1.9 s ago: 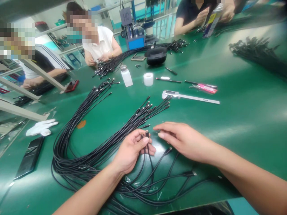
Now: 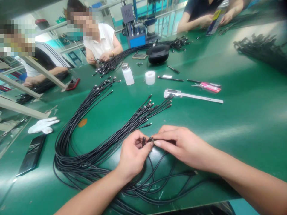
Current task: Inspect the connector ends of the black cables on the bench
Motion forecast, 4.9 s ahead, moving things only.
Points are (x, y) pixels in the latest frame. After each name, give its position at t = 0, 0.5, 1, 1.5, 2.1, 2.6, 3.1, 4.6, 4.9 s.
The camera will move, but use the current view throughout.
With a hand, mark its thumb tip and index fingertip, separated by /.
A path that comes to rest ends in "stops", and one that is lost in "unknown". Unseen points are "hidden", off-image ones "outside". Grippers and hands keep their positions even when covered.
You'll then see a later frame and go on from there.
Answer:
slim black hand tool: (168, 141) (168, 139) (169, 139) (169, 139) (166, 130) (169, 138) (169, 139) (170, 137) (168, 136)
left hand: (154, 142)/(148, 143) (155, 143)/(148, 143) (157, 142)/(150, 141) (157, 143)/(150, 143) (156, 142)/(150, 140) (154, 140)/(154, 141) (153, 141)/(155, 142) (155, 141)/(155, 143) (158, 143)/(158, 146)
right hand: (156, 142)/(147, 143) (157, 139)/(153, 146) (157, 139)/(155, 148) (156, 140)/(153, 147) (160, 132)/(156, 131) (158, 138)/(154, 145) (158, 139)/(157, 150) (159, 137)/(153, 142) (158, 137)/(153, 137)

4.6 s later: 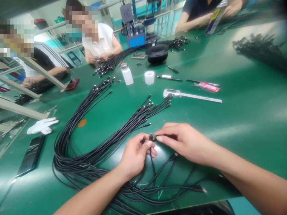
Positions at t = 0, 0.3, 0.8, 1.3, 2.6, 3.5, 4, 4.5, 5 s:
slim black hand tool: (170, 137) (167, 135) (173, 133) (198, 137) (166, 141) (167, 141) (168, 138) (168, 139) (168, 136)
black cable: (154, 168) (155, 169) (159, 165) (165, 175) hidden hidden hidden hidden hidden
black cable: (143, 171) (143, 173) (141, 168) (136, 167) (145, 141) (146, 142) (146, 140) (146, 140) (143, 159)
left hand: (154, 140)/(154, 143) (157, 142)/(157, 145) (154, 145)/(149, 139) (150, 137)/(148, 135) (153, 143)/(147, 140) (153, 142)/(148, 141) (155, 142)/(149, 139) (156, 141)/(149, 139) (152, 139)/(149, 136)
right hand: (158, 137)/(152, 141) (157, 137)/(152, 137) (162, 133)/(170, 140) (168, 158)/(171, 166) (154, 142)/(150, 149) (154, 142)/(149, 147) (157, 139)/(155, 147) (157, 140)/(156, 149) (158, 136)/(156, 145)

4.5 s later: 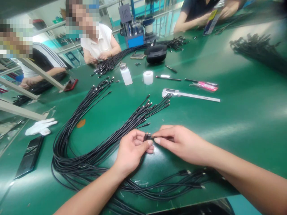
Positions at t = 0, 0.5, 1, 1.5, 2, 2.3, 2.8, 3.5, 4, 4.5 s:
slim black hand tool: (167, 139) (167, 135) (169, 130) (162, 130) (161, 130) (164, 125) (168, 111) (180, 125) (170, 132) (177, 126)
black cable: (146, 140) (142, 159) (146, 166) (146, 166) (146, 166) hidden hidden hidden hidden hidden
black cable: hidden (142, 137) (146, 139) (145, 138) (146, 135) (169, 167) hidden hidden hidden hidden
bunch of black cables: (120, 133) (120, 133) (120, 133) (120, 133) (120, 133) (120, 133) (116, 127) (112, 118) (124, 129) (154, 124)
left hand: (155, 141)/(148, 138) (152, 138)/(148, 135) (153, 140)/(153, 138) (153, 139)/(147, 137) (149, 137)/(149, 135) (167, 167)/(170, 173) unknown
right hand: (156, 139)/(155, 149) (157, 136)/(156, 144) (159, 129)/(154, 131) (158, 133)/(155, 131) (157, 133)/(155, 132) (159, 126)/(157, 127) (162, 110)/(152, 107) (164, 104)/(159, 111) (161, 109)/(151, 107) (171, 103)/(166, 106)

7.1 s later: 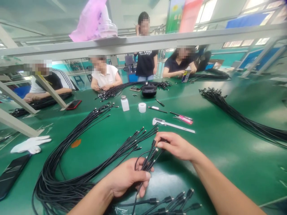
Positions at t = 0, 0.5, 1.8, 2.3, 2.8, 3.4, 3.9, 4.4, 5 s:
slim black hand tool: (165, 142) (166, 147) (165, 148) (157, 149) (153, 150) (150, 149) (151, 150) (156, 149) (155, 150)
bunch of black cables: (145, 166) (147, 170) (137, 159) (138, 163) (140, 160) (140, 163) (140, 163) (137, 157) (135, 155)
black cable: (136, 197) (140, 202) (156, 182) (158, 188) (154, 184) (151, 190) (146, 193) (142, 186) (142, 183)
left hand: (154, 177)/(153, 171) (155, 176)/(155, 174) (143, 155)/(144, 157) (143, 156)/(147, 162) (148, 156)/(144, 156) (154, 165)/(150, 166) (150, 162)/(148, 164) (142, 153)/(144, 153) (141, 152)/(140, 148)
right hand: (156, 143)/(157, 148) (152, 141)/(149, 135) (151, 143)/(156, 141) (144, 154)/(148, 150) (141, 151)/(144, 149) (139, 149)/(141, 139) (142, 148)/(136, 146) (147, 148)/(146, 148) (148, 150)/(144, 153)

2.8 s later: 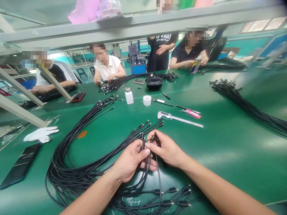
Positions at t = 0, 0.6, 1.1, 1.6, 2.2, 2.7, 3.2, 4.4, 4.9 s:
bunch of black cables: (145, 153) (146, 155) (145, 155) (141, 149) stops
black cable: (160, 176) (156, 182) (151, 184) (147, 177) (147, 175) (150, 177) (151, 177) stops
left hand: (154, 149)/(149, 149) (160, 159)/(155, 158) (156, 155)/(153, 156) (148, 145)/(149, 146) (147, 145)/(145, 141) (149, 146)/(147, 141) (149, 146)/(149, 142) (149, 145)/(147, 142) (150, 145)/(147, 145)
right hand: (146, 144)/(149, 142) (144, 142)/(146, 132) (148, 141)/(141, 138) (152, 141)/(150, 141) (153, 143)/(149, 146) (152, 144)/(145, 148) (152, 143)/(146, 151) (154, 142)/(153, 153) (154, 141)/(149, 148)

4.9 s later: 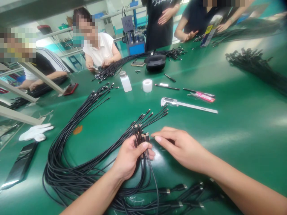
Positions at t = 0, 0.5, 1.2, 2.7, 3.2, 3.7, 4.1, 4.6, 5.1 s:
slim black hand tool: (169, 140) (166, 141) (166, 147) (167, 146) (167, 146) (165, 143) (175, 146) (168, 145) (169, 146)
black cable: (155, 179) (156, 182) (153, 182) (154, 183) (154, 183) (156, 185) (179, 183) (179, 188) (179, 188)
left hand: (151, 142)/(148, 140) (156, 150)/(148, 145) (151, 146)/(149, 143) (153, 147)/(149, 144) (153, 148)/(150, 145) (159, 154)/(153, 149) (148, 140)/(146, 137) (151, 143)/(149, 140) (152, 144)/(150, 143)
right hand: (156, 137)/(150, 145) (154, 139)/(146, 141) (153, 145)/(143, 144) (154, 143)/(151, 153) (155, 143)/(152, 153) (152, 144)/(153, 148) (170, 151)/(170, 149) (155, 143)/(147, 148) (156, 144)/(147, 150)

